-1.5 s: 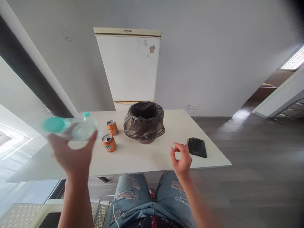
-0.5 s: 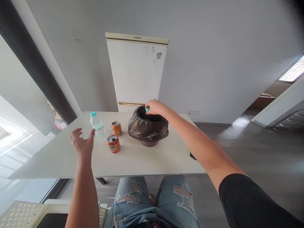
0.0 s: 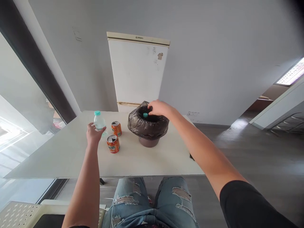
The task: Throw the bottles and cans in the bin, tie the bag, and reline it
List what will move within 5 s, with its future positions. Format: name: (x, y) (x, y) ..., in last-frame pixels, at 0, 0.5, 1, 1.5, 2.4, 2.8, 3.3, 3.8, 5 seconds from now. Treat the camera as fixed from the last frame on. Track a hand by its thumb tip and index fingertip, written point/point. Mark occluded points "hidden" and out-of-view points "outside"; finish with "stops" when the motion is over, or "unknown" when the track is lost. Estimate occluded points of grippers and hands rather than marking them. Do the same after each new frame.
clear plastic bottle with teal cap: (100, 124) (135, 113) (167, 100) (156, 116) hidden hidden (157, 117) stops
orange soda can: (113, 144) (113, 144) (113, 144) (113, 143) (155, 109) hidden hidden hidden hidden
orange soda can: (116, 129) (116, 129) (116, 129) (116, 129) (116, 129) (116, 129) (119, 130) (147, 134) (151, 119)
left hand: (107, 127)/(95, 123) (132, 122)/(121, 109) (120, 135)/(104, 126) (117, 144)/(109, 137) (128, 134)/(112, 123) (122, 135)/(111, 124) (121, 132)/(115, 126) (144, 142)/(140, 127) (126, 134)/(131, 137)
right hand: (150, 115)/(149, 110) (145, 112)/(147, 96) (172, 89)/(176, 94) (157, 119)/(157, 116) (153, 115)/(155, 102) (149, 123)/(153, 121) (159, 115)/(158, 119) (146, 141)/(148, 120) (168, 110)/(171, 112)

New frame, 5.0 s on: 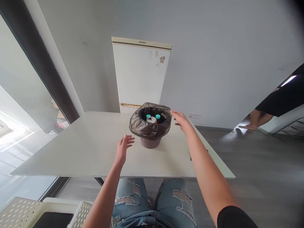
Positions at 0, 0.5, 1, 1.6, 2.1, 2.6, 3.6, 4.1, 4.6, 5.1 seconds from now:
black trash bag: (150, 122) (152, 115) (153, 112) (154, 112) (155, 114) (155, 113) (154, 116) (154, 115) (157, 113) (157, 113)
left hand: (127, 134)/(132, 137) (125, 112)/(121, 117) (116, 111)/(120, 115) (132, 102)/(134, 103) (140, 100)/(144, 101) (157, 108)/(157, 106) (153, 108)/(154, 111) (155, 104)/(155, 105) (158, 105)/(155, 104) (155, 105)/(154, 102)
right hand: (170, 111)/(172, 113) (179, 109)/(184, 111) (188, 107)/(184, 113) (183, 106)/(181, 108) (173, 103)/(172, 100) (155, 106)/(159, 105) (159, 112)/(156, 116) (159, 115)/(158, 114) (167, 106)/(170, 105) (157, 110)/(161, 108)

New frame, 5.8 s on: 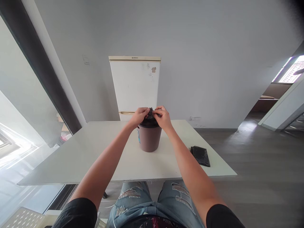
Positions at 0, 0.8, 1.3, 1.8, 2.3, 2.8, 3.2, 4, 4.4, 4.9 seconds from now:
black trash bag: (150, 118) (149, 119) (148, 119) (159, 114) (182, 104) (190, 141) (188, 145) (187, 147) stops
black trash bag: (200, 156) (200, 156) (200, 156) (200, 156) (200, 156) (200, 156) (200, 156) (198, 157) (188, 164) (138, 151)
left hand: (151, 109)/(146, 116) (146, 113)/(144, 113) (126, 128)/(128, 132) (138, 143)/(133, 146) (138, 143)/(134, 147) (138, 144)/(134, 148) (138, 144)/(134, 148) (138, 144)/(134, 148) (138, 141)/(137, 146) (135, 150)/(136, 150)
right hand: (153, 113)/(153, 114) (156, 115)/(159, 121) (149, 123)/(150, 116) unknown

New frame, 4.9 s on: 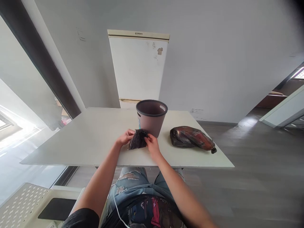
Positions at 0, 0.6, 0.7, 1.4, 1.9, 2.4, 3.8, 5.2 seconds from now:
black trash bag: (138, 139) (133, 143) (129, 139) (130, 140) (132, 148) (149, 145) (153, 165) (147, 158)
left hand: (135, 138)/(136, 138) (129, 128)/(130, 133) (120, 123)/(125, 126) unknown
right hand: (144, 138)/(144, 137) (140, 148)/(136, 150) (139, 150)/(136, 152) (135, 150)/(132, 151) (148, 142)/(146, 143) (172, 135)/(176, 131) (174, 143)/(178, 134) (154, 156)/(155, 143)

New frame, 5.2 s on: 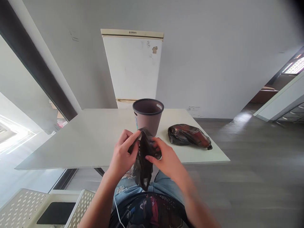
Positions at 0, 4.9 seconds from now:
black trash bag: (144, 156) (147, 121)
left hand: (134, 141)/(141, 131) (133, 130)/(131, 125)
right hand: (152, 154)/(153, 141) (162, 106)/(158, 109)

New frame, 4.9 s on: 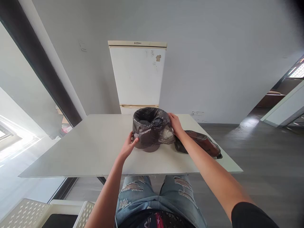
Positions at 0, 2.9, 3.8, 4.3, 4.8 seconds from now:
black trash bag: (200, 143) (200, 143) (189, 142) (150, 129) (151, 125)
black trash bag: (152, 127) (185, 113) stops
left hand: (138, 137)/(136, 131) (130, 148)/(138, 144) (138, 146)/(143, 146) (145, 139)/(144, 135) (146, 135)/(144, 132)

